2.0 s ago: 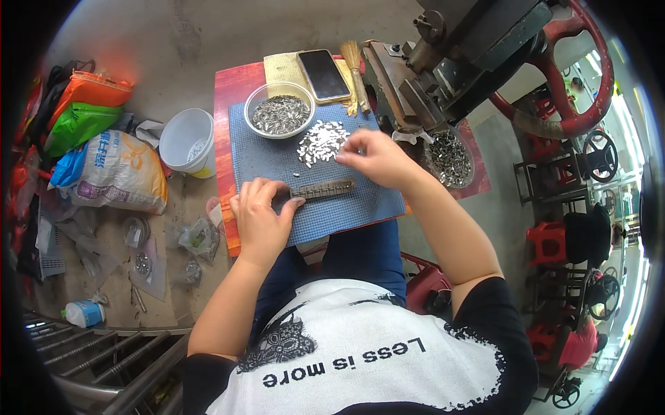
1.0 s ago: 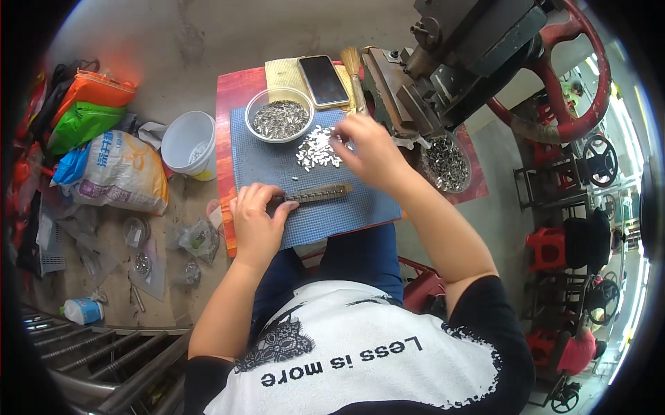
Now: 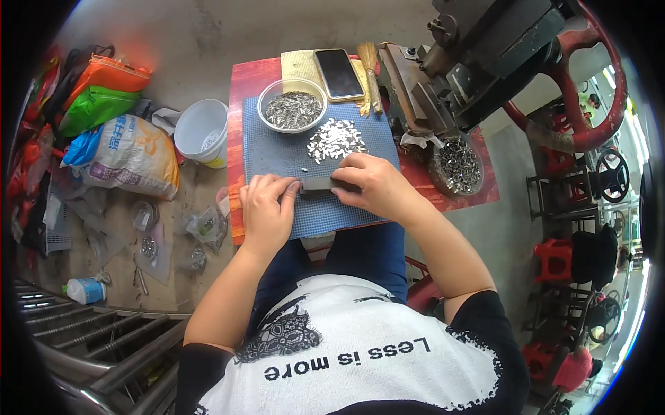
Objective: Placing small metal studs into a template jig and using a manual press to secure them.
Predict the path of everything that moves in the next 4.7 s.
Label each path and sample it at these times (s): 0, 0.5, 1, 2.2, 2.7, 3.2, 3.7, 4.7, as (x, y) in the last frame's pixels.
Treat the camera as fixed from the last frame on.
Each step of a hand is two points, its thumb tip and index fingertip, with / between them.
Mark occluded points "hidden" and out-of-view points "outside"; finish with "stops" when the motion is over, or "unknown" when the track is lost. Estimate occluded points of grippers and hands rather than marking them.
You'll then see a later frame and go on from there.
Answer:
slotted metal template jig: (320, 190) (322, 195) (435, 101) (426, 110) (415, 91) (419, 105) (435, 116) (462, 150)
flat gray metal cover plate: (320, 183) (322, 190) (435, 95) (429, 106) (416, 89) (422, 102) hidden hidden
left hand: (297, 185)/(295, 184) (304, 200)/(295, 189) (420, 144)/(393, 75) (438, 138)/(406, 66) (428, 110)/(396, 43) (435, 131)/(398, 58) (449, 147)/(440, 64) (408, 213)/(421, 159)
right hand: (338, 192)/(337, 179) (338, 199)/(336, 183) (435, 110)/(444, 107) (558, 127)/(582, 146) (600, 106)/(607, 112) (577, 126)/(589, 130) (537, 142)/(546, 149) (458, 160)/(453, 154)

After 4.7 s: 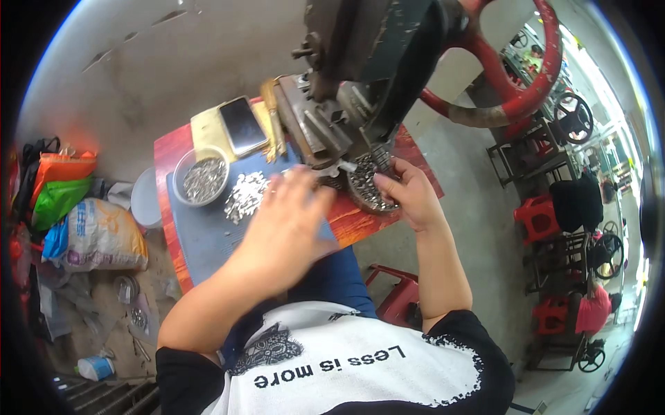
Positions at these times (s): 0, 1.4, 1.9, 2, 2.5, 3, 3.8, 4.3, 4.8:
slotted metal template jig: (382, 162) (258, 243) (260, 240) (260, 240) (262, 240) stops
left hand: (328, 251)/(326, 194) (230, 231)/(226, 224) (245, 245)/(240, 239) (244, 246)/(240, 239) (220, 228)/(218, 222) (227, 228)/(222, 224) (161, 214)/(157, 213) (248, 255)/(238, 241) (238, 218)/(235, 215)
right hand: (377, 175)/(372, 170) (244, 219)/(244, 212) (271, 235)/(268, 227) (275, 240)/(272, 233) (277, 239)/(275, 233) (260, 211)/(261, 205) (267, 243)/(265, 235) (266, 218)/(263, 211) (269, 220)/(268, 213)

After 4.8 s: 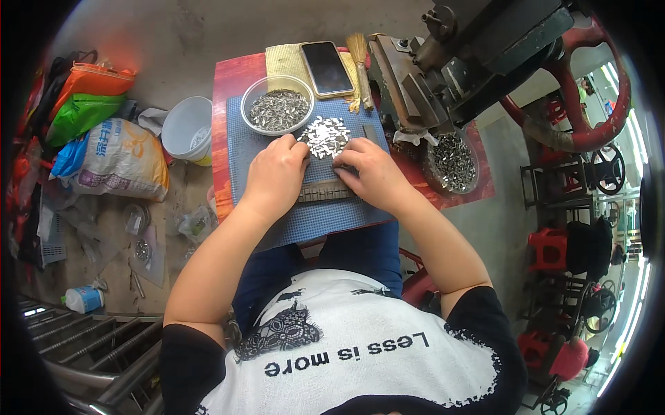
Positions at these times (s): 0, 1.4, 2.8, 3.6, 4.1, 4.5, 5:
left hand: (304, 161)/(302, 158) (296, 171)/(293, 165) (327, 156)/(331, 153) (311, 194)/(308, 185) (271, 117)/(268, 91) (288, 118)/(286, 106) (292, 110)/(292, 102)
right hand: (338, 171)/(339, 164) (335, 163)/(335, 157) (347, 166)/(350, 157) (357, 196)/(356, 185) (342, 198)/(342, 181) (346, 171)/(347, 152) (288, 97)/(295, 100)

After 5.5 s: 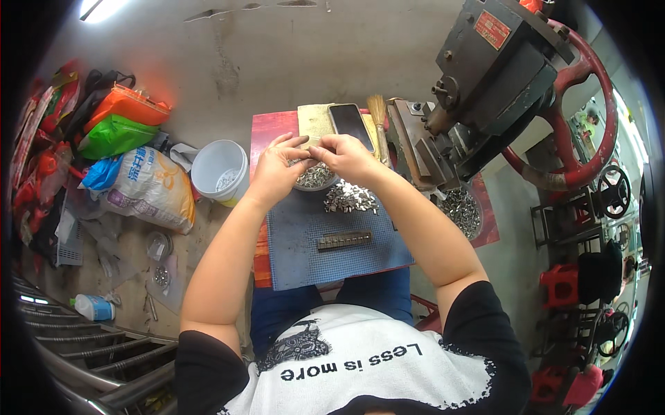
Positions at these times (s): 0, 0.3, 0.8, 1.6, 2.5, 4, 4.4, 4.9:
slotted metal template jig: (344, 241) (344, 241) (344, 241) (328, 241) (329, 240) (340, 239) stops
left hand: (313, 163)/(316, 152) (312, 159)/(314, 150) (308, 160)/(301, 153) (324, 245)/(315, 234) (328, 246)/(316, 239) (307, 231)/(307, 227) (300, 182)/(298, 179) (306, 182)/(303, 178)
right hand: (308, 153)/(318, 158) (305, 145)/(313, 150) (309, 149)/(313, 151) (326, 233)/(331, 227) (330, 236)/(334, 229) (348, 234)/(351, 225) (364, 232)/(366, 225) (334, 173)/(336, 167)

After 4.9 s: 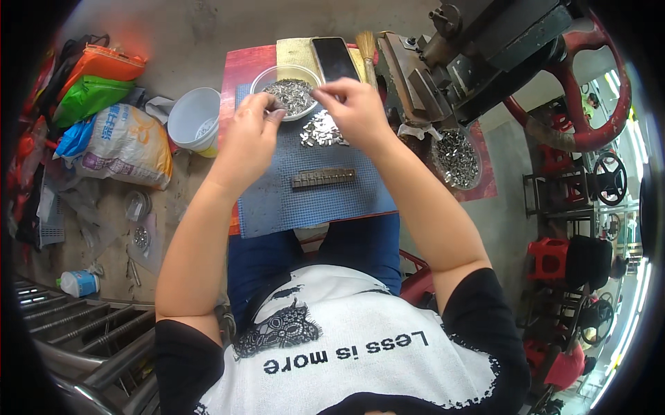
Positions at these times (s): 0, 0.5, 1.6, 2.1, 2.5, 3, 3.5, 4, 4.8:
slotted metal template jig: (322, 178) (322, 178) (322, 179) (315, 179) (312, 183) (326, 181) (424, 89) (418, 97) (419, 94)
flat gray metal cover plate: (370, 132) (370, 132) (374, 133) (323, 169) (312, 177) (329, 174) (437, 82) stops
left hand: (277, 112)/(275, 109) (274, 139)/(283, 134) (296, 190)/(284, 176) (286, 178)/(286, 176) (293, 179)/(288, 176) (307, 184)/(301, 164) (430, 129)/(406, 56) (431, 127)/(404, 56) (430, 124)/(397, 49)
right hand: (310, 102)/(313, 97) (289, 140)/(290, 134) (373, 143)/(384, 138) (343, 176)/(341, 158) (330, 186)/(326, 171) (347, 186)/(343, 170) (429, 100)/(438, 95) (440, 90)/(438, 95) (567, 125)/(591, 138)

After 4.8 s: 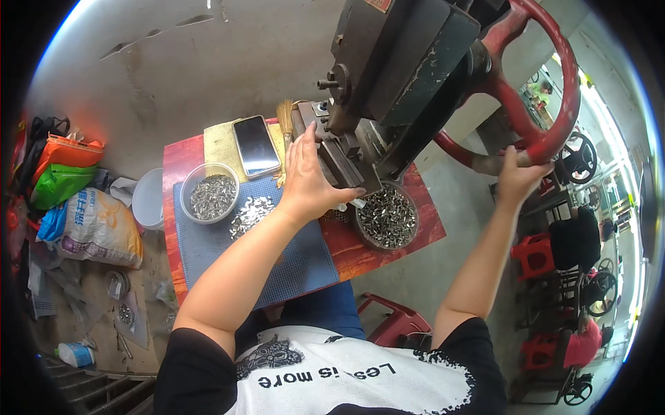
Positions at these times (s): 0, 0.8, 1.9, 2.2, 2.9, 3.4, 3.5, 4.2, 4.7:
slotted metal template jig: (340, 163) (333, 155) (383, 209) (408, 199) (405, 184) (322, 200) (279, 228) (262, 260) (265, 262)
flat gray metal cover plate: (342, 160) (335, 151) hidden hidden (289, 226) stops
left hand: (356, 191)/(310, 121) (354, 176)/(309, 108) (378, 241)/(375, 163) (312, 246)/(292, 188) (285, 268)/(278, 226) (235, 264)/(229, 243) (235, 267)/(227, 244) (249, 270)/(244, 256) (251, 275)/(248, 260)
right hand: (512, 143)/(542, 147) (524, 140)/(539, 137) (406, 199)/(403, 198) (419, 190)/(403, 196) (398, 195)/(405, 184) (325, 219)/(325, 206) (289, 241)/(286, 232) (375, 213)/(374, 204) (314, 227)/(311, 216)

